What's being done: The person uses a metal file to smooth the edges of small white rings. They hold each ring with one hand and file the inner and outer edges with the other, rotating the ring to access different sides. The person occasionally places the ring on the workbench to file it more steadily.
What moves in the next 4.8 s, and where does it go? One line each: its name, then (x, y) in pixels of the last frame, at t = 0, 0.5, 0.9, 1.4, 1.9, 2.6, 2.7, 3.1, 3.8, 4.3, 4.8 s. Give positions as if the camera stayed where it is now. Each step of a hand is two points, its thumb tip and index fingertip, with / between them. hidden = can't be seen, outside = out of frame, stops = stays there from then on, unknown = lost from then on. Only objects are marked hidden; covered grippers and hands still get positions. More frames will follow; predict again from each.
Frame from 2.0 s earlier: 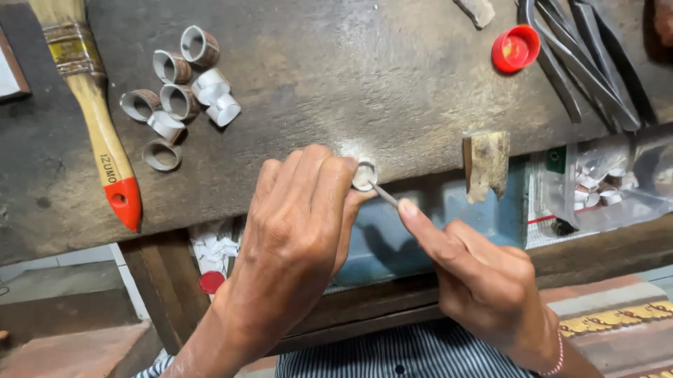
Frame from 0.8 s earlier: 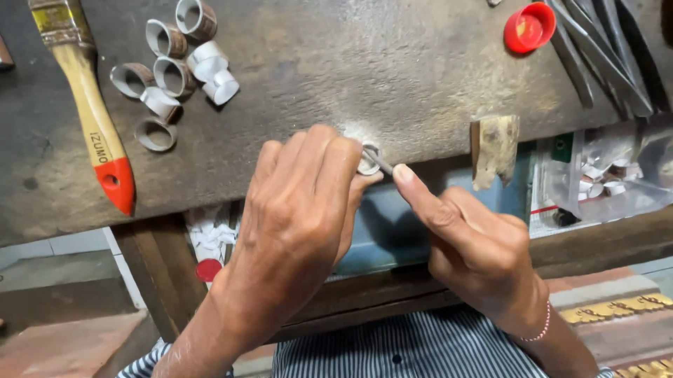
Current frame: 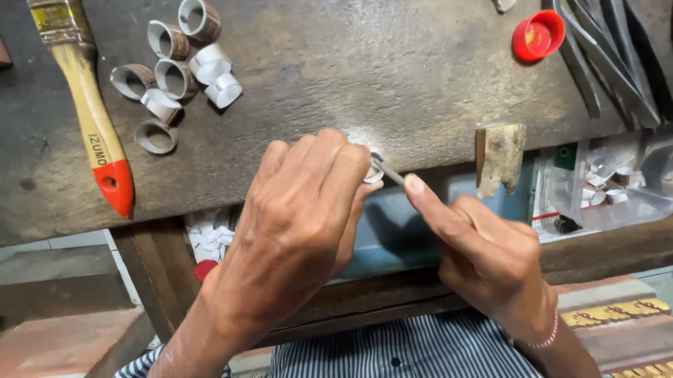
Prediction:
thin metal file: (393, 175) (396, 179) (418, 177) (393, 184) (396, 184) (393, 168) (396, 186) (412, 175) (395, 185) (389, 174) (390, 180)
left hand: (361, 166)/(352, 190) (356, 165)/(356, 194) (360, 180)/(374, 151) (369, 172)/(372, 158) (375, 175)/(366, 174) (376, 170)/(361, 183) (374, 174)/(364, 180) (367, 177)/(373, 154) (363, 171)/(368, 167) (365, 173)/(363, 182) (363, 171)/(359, 189)
right hand: (473, 221)/(418, 185) (472, 218)/(417, 191) (458, 210)/(441, 187) (450, 222)/(413, 193) (453, 217)/(415, 197) (450, 201)/(410, 177) (451, 222)/(415, 199) (443, 214)/(432, 186) (444, 221)/(415, 195) (445, 208)/(408, 182) (445, 213)/(407, 189)

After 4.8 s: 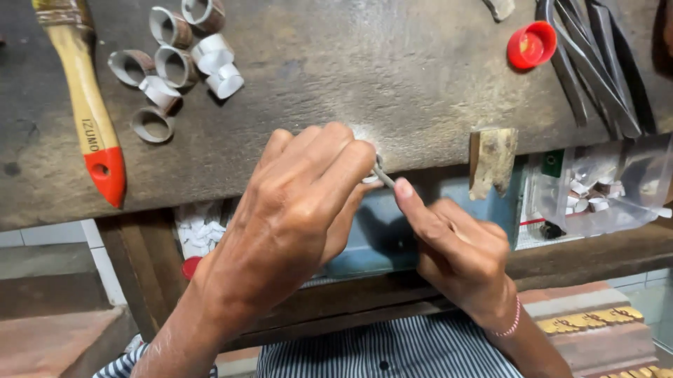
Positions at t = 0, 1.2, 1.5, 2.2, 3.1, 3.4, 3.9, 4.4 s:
small white ring: (373, 171) (370, 179) (368, 172) (436, 225) (450, 235) (451, 235) (451, 229) (458, 228)
thin metal file: (386, 180) (390, 180) (391, 172) (477, 218) (486, 224) (484, 210) (486, 206) (472, 209)
left hand: (361, 169)/(357, 185) (360, 180)/(360, 187) (356, 179)/(359, 181) (449, 254)/(455, 210) (443, 252)/(438, 226) (452, 260)/(449, 211) (456, 256)/(460, 213) (453, 253)/(460, 214)
right hand: (438, 214)/(402, 189) (435, 214)/(408, 188) (442, 206)/(407, 183) (457, 236)/(455, 221) (475, 232)/(457, 223) (475, 220)/(463, 212) (476, 215)/(463, 201) (463, 218)/(455, 200)

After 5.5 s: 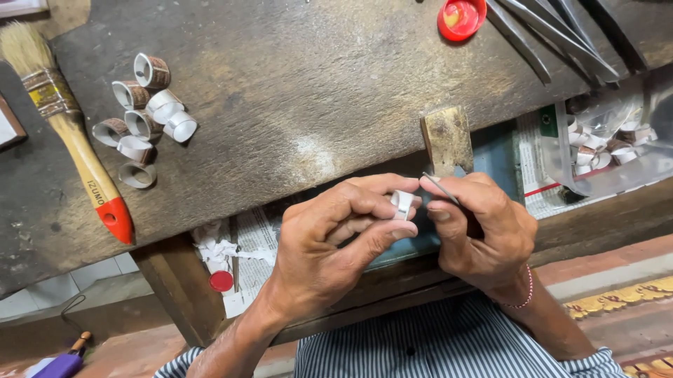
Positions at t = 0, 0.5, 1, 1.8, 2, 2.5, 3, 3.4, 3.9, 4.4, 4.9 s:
small white ring: (403, 205) (387, 200) (382, 195) (374, 192) (360, 184) (319, 187) (315, 177) (320, 164) (324, 159) (322, 159) (322, 166)
thin metal file: (443, 191) (423, 195) (417, 195) (415, 196) (416, 195) (419, 193) (416, 192) (412, 193) (411, 193) (410, 194) (389, 190)
left hand: (408, 230)/(394, 224) (407, 220)/(376, 204) (398, 216)/(371, 169) (383, 214)/(377, 173) (373, 203)/(359, 159) (348, 194)/(312, 192) (351, 191)/(323, 182) (343, 188)/(326, 171) (339, 185)/(329, 166) (335, 183)/(329, 166) (338, 185)/(323, 174)
right hand: (441, 205)/(437, 183) (427, 203)/(427, 190) (425, 204)/(421, 189) (424, 203)/(419, 190) (423, 205)/(419, 188) (421, 202)/(416, 188) (419, 203)/(414, 189) (419, 203)/(414, 190) (418, 205)/(413, 191) (417, 203)/(413, 189) (398, 205)/(393, 190)

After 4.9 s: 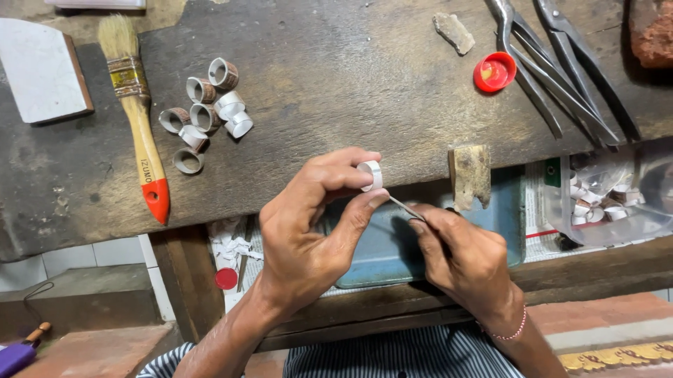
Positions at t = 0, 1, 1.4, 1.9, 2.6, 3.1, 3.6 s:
small white ring: (370, 175) (370, 185) (366, 180) (360, 177) (366, 178) (365, 176) (351, 190)
thin metal file: (410, 211) (411, 213) (416, 206) (405, 185) (400, 198) (395, 191) (424, 186)
left hand: (381, 194)/(371, 183) (388, 193)/(369, 165) (384, 188)/(364, 162) (373, 190)/(350, 163) (361, 190)/(352, 166) (367, 185)/(357, 171) (354, 205)/(335, 181)
right hand: (416, 226)/(414, 211) (416, 223)/(411, 204) (432, 228)/(423, 205) (432, 225)/(425, 201) (435, 229)/(421, 206) (433, 220)/(413, 199) (442, 223)/(443, 198)

